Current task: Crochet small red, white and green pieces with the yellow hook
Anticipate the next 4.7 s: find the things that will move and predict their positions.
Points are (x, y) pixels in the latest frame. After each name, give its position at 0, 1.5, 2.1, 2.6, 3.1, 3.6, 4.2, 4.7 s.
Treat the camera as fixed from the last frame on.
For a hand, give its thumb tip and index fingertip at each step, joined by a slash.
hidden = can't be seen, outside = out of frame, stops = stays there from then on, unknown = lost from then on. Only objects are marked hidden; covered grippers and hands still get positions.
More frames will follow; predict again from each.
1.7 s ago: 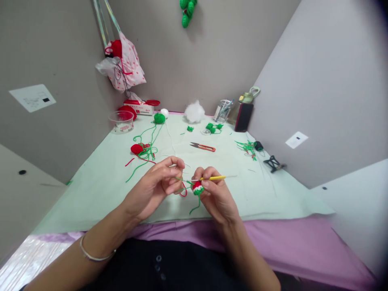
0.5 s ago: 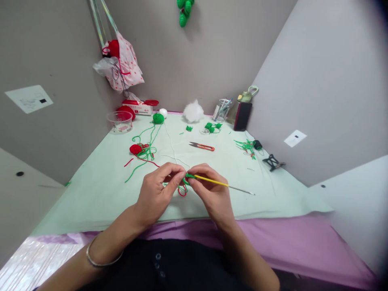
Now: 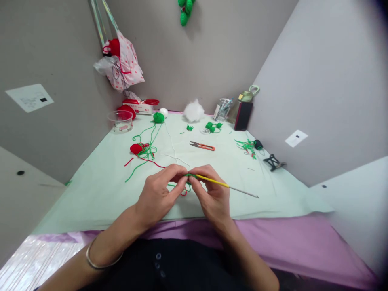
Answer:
yellow crochet hook: (218, 183) (225, 194) (223, 196) (210, 219) (215, 226) (213, 229) (221, 223) (222, 225)
left hand: (184, 178)/(188, 178) (141, 131)/(164, 145) (195, 182)/(197, 165) (190, 177)/(191, 160) (181, 175)/(189, 163) (181, 177)/(191, 166) (183, 174)/(189, 158) (182, 177)/(189, 164)
right hand: (190, 177)/(187, 174) (198, 182)/(199, 183) (195, 183)/(193, 180) (194, 188)/(184, 182) (195, 197)/(185, 195) (195, 196)/(183, 193) (199, 196)/(187, 193) (197, 196)/(187, 193)

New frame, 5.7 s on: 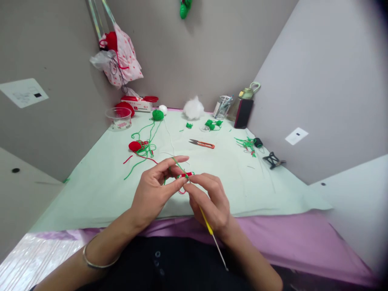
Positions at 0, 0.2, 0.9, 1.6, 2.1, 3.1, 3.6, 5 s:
yellow crochet hook: (207, 224) (208, 225) (233, 208) (229, 213) (223, 226) (224, 237) (222, 239) (239, 206)
left hand: (187, 177)/(190, 159) (190, 181)/(193, 159) (190, 180)/(192, 157) (191, 177)/(190, 158) (179, 173)/(190, 166) (188, 177)/(190, 155) stops
right hand: (192, 193)/(181, 185) (194, 193)/(184, 186) (202, 189)/(194, 183) (199, 189)/(192, 185) (199, 196)/(189, 191) (200, 203)/(192, 196) (200, 205)/(191, 196) (207, 189)/(200, 184)

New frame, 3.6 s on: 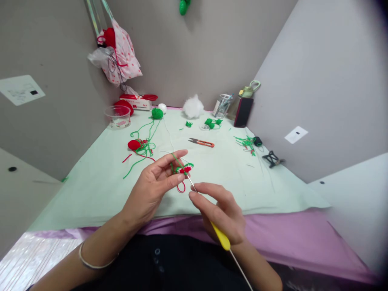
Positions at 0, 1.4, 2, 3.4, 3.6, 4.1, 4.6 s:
yellow crochet hook: (222, 238) (239, 204) (237, 189) (235, 181) (244, 180) (242, 184) (240, 190)
red, white and green crochet piece: (185, 170) (184, 171) (184, 173) (193, 182) stops
left hand: (188, 174)/(187, 151) (189, 175)/(185, 152) (188, 176)/(186, 152) (197, 175)/(196, 166) (195, 174)/(192, 171) (195, 176)/(192, 173) (195, 177)/(193, 175)
right hand: (199, 204)/(191, 195) (207, 188)/(200, 183) (210, 181)/(204, 178) (209, 172)/(203, 170) (219, 171)/(211, 170) (215, 175)/(207, 174) (210, 181)/(203, 177)

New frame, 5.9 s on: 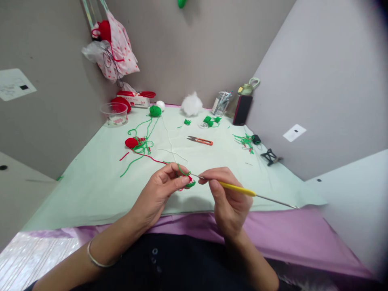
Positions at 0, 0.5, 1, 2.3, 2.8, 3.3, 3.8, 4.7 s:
yellow crochet hook: (242, 190) (238, 188) (249, 182) (206, 210) (222, 178) (223, 173) (230, 183) (229, 191)
red, white and green crochet piece: (190, 182) (191, 183) (190, 180) (185, 178) (190, 179) (198, 189) (191, 177) (186, 176)
left hand: (194, 176)/(189, 174) (195, 180)/(194, 173) (192, 176)/(189, 173) (192, 182)/(180, 148) (184, 166)/(181, 151) (149, 145)/(163, 145) (187, 172)/(194, 161) (189, 171)/(190, 156)
right hand: (210, 181)/(203, 178) (208, 176)/(201, 174) (219, 173)/(211, 171) (191, 185)/(183, 177) (196, 175)/(193, 173) (203, 182)/(201, 180) (197, 176)/(196, 172) (198, 178)/(190, 172)

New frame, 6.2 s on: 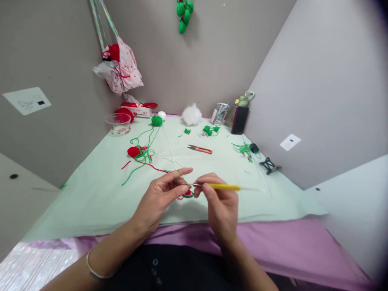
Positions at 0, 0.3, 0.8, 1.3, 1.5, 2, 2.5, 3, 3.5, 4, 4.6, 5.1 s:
yellow crochet hook: (227, 187) (206, 219) (232, 183) (230, 191) (235, 181) (218, 201) (231, 182) (236, 187) (224, 186) (227, 185) (209, 225) (234, 183)
red, white and green crochet piece: (188, 193) (183, 189) (186, 196) (187, 194) (183, 196) (188, 196) (187, 200) (183, 198) (186, 202) (192, 197) (188, 202) (181, 200)
left hand: (192, 184)/(192, 169) (191, 181)/(191, 167) (190, 186)/(193, 171) (191, 185)/(195, 172) (190, 187)/(195, 176) (193, 182)/(192, 169) (193, 186)/(194, 170) (192, 185)/(195, 174) (196, 187)/(195, 173) (192, 184)/(189, 181) (188, 177)/(181, 185) (191, 179)/(183, 185)
right hand: (202, 185)/(196, 183) (191, 192)/(182, 183) (211, 183)/(204, 183) (204, 184)/(199, 181) (214, 179)/(209, 182) (194, 189)/(186, 182) (210, 181)/(203, 182) (212, 181)/(207, 182) (202, 183)/(195, 183) (204, 183)/(199, 181) (192, 196)/(183, 189) (212, 181)/(206, 181)

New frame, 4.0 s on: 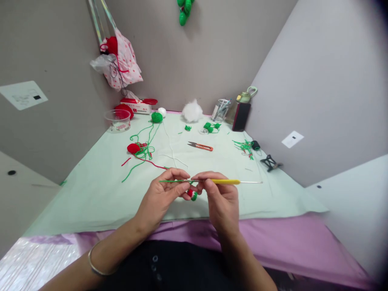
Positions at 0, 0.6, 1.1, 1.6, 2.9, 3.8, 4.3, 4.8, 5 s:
yellow crochet hook: (227, 182) (209, 222) (235, 180) (220, 142) (198, 137) (193, 137) (187, 145) (194, 136) (196, 134)
red, white and green crochet piece: (192, 194) (188, 199) (181, 197) (189, 161) (178, 158) (176, 159) (174, 158) (174, 163) (177, 165)
left hand: (192, 181)/(189, 178) (188, 174)/(181, 182) (191, 176)/(182, 182) (197, 151)/(190, 150) (186, 151)/(182, 149) (183, 152)/(184, 149) (180, 150)/(181, 146) (184, 156)/(184, 153) (184, 157)/(185, 154)
right hand: (205, 180)/(199, 178) (192, 193)/(183, 186) (213, 178)/(206, 178) (203, 141)/(196, 143) (184, 148)/(186, 152) (184, 144)/(187, 145) (183, 153)/(184, 152) (188, 143)/(189, 143) (189, 141)/(192, 142)

